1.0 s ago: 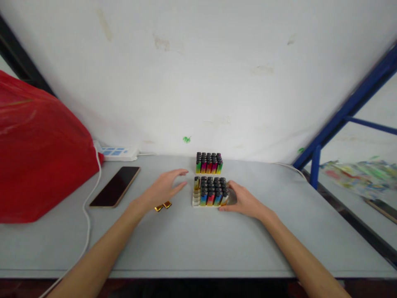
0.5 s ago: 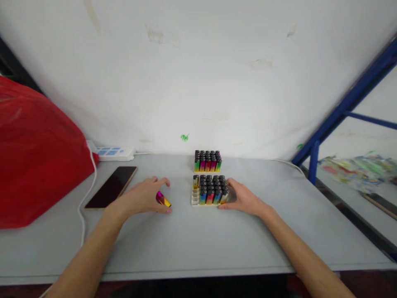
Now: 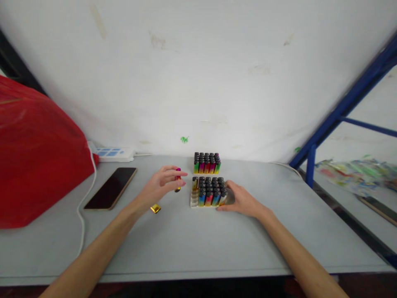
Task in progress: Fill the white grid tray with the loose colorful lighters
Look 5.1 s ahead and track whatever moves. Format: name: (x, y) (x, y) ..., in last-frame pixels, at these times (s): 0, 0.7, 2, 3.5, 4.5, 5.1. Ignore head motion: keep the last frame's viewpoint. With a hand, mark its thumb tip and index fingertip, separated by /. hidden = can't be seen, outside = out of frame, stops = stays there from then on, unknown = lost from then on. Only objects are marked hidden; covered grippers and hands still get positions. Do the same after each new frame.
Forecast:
magenta and gold lighter: (178, 179) (180, 180) (191, 186) (195, 187) stops
magenta and gold lighter: (154, 208) (154, 208) (154, 208) (163, 171) (177, 185) (188, 188)
left hand: (184, 182)/(187, 178) (190, 178)/(187, 176) (194, 182)/(193, 184) (169, 167)/(168, 169) (182, 176)/(178, 187) (194, 184)/(192, 184)

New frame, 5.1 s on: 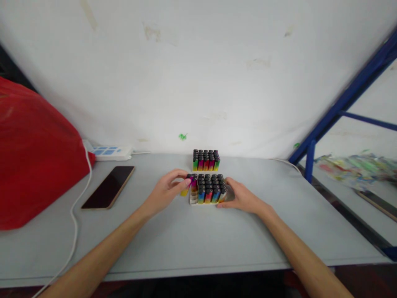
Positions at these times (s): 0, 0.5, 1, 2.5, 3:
magenta and gold lighter: (187, 185) (192, 187) (192, 187) (192, 174) (192, 174)
white grid tray of lighters: (208, 190) (208, 190) (208, 190) (205, 173) (205, 175)
left hand: (192, 182)/(191, 182) (195, 187)/(196, 183) (195, 190)/(196, 185) (203, 173)/(194, 151) (182, 167)/(186, 166)
right hand: (216, 207)/(222, 191) (216, 208)/(222, 190) (216, 208)/(222, 191) (205, 188)/(208, 159) (209, 190)/(210, 171)

